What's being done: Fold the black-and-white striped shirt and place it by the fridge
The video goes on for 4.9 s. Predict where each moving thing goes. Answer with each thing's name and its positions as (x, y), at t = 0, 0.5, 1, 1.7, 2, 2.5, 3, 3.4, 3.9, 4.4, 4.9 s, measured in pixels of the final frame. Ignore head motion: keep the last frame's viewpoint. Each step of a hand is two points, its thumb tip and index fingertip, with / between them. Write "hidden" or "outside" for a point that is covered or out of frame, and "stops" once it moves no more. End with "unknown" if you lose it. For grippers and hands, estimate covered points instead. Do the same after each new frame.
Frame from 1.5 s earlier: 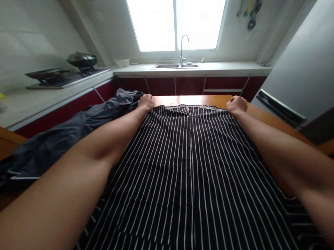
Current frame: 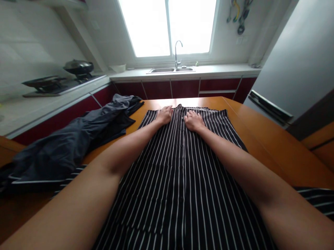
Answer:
black-and-white striped shirt: (184, 178) (184, 180) (184, 181) (186, 182) (185, 180) (186, 180) (186, 177) (188, 176) (187, 176) (185, 177) (190, 175)
left hand: (172, 110)/(172, 107) (151, 110)/(151, 112) (149, 111)/(148, 113) (149, 110)/(149, 104) (161, 118)/(158, 114) (176, 123)/(172, 117) (172, 124)/(172, 118) (171, 124)/(171, 118) (172, 123)/(171, 117) (171, 123)/(171, 117) (156, 121)/(158, 116)
right hand: (185, 116)/(186, 113) (184, 117)/(186, 115) (184, 116)/(186, 116) (184, 117)/(186, 116) (184, 118)/(186, 116) (185, 118)/(186, 116) (174, 123)/(173, 116) (180, 115)/(182, 111) (202, 113)/(205, 108) (215, 117)/(215, 111) (217, 116)/(221, 112)

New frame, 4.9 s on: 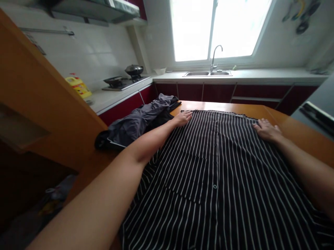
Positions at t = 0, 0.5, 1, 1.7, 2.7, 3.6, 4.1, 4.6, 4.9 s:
black-and-white striped shirt: (216, 174) (215, 171) (212, 181) (215, 195) (220, 219) (224, 243) (215, 222) (214, 210) (211, 195)
left hand: (193, 118)/(194, 115) (187, 150)/(191, 138) (186, 175)/(189, 156) (192, 207)/(198, 182) outside outside outside outside outside
right hand: (255, 124)/(260, 120) (234, 138)/(232, 127) (226, 189)/(225, 169) (221, 218)/(222, 190) (238, 238)/(231, 239) outside outside/(235, 249) outside outside

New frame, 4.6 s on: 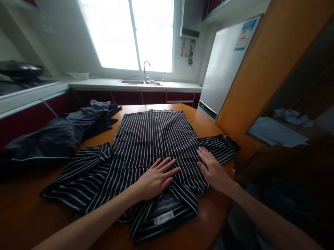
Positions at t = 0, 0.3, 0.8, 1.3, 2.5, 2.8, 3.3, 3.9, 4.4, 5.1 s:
right hand: (197, 162)/(195, 150) (211, 146)/(211, 139) (222, 135)/(222, 130) (208, 140)/(207, 134) (228, 154)/(226, 156) (189, 151)/(185, 147) (158, 154)/(156, 147) (158, 161)/(157, 150) (159, 135)/(158, 131) (166, 129)/(168, 123)

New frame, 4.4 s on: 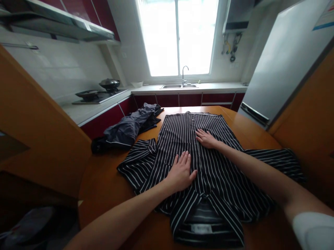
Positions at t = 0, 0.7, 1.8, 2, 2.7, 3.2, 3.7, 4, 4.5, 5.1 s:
black-and-white striped shirt: (196, 161) (196, 154) (198, 155) (198, 154) (197, 153) (196, 154) (197, 152) (197, 152) (195, 151) (197, 155)
left hand: (197, 170)/(192, 155) (197, 170)/(192, 155) (196, 170)/(191, 155) (196, 170)/(191, 155) (196, 171)/(191, 155) (196, 170)/(191, 155) (197, 171)/(192, 154) (198, 171)/(197, 155) (180, 148)/(180, 142) (163, 128)/(161, 127)
right hand: (196, 137)/(195, 132) (203, 131)/(205, 125) (204, 127)/(205, 123) (204, 124)/(204, 120) (200, 127)/(203, 123) (197, 128)/(199, 124) (183, 120)/(187, 117) (180, 117)/(187, 114) (179, 117)/(181, 114) (202, 121)/(203, 119)

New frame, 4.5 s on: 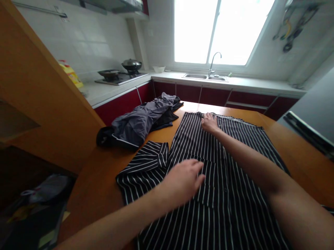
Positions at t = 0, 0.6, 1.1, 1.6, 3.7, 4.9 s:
black-and-white striped shirt: (220, 174) (217, 174) (215, 175) (214, 180) (211, 178) (217, 177)
left hand: (203, 173)/(203, 160) (180, 129)/(178, 127) (195, 127)/(194, 121) (220, 124)/(214, 118) (188, 111)/(186, 108) (199, 131)/(197, 123)
right hand: (202, 118)/(204, 114) (232, 129)/(233, 126) stops

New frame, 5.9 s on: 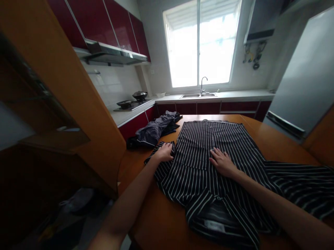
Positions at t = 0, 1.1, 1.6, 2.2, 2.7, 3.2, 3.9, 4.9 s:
left hand: (173, 157)/(175, 145) (211, 173)/(215, 165) (182, 146)/(186, 145) (183, 150)/(185, 145) (173, 148)/(178, 147) (176, 146)/(181, 144) (186, 166)/(188, 159) (183, 170)/(183, 158)
right hand: (210, 158)/(210, 151) (208, 156)/(209, 145) (217, 150)/(215, 144) (217, 155)/(215, 149) (216, 154)/(214, 147) (216, 155)/(214, 147) (217, 156)/(214, 151) (214, 157)/(213, 152)

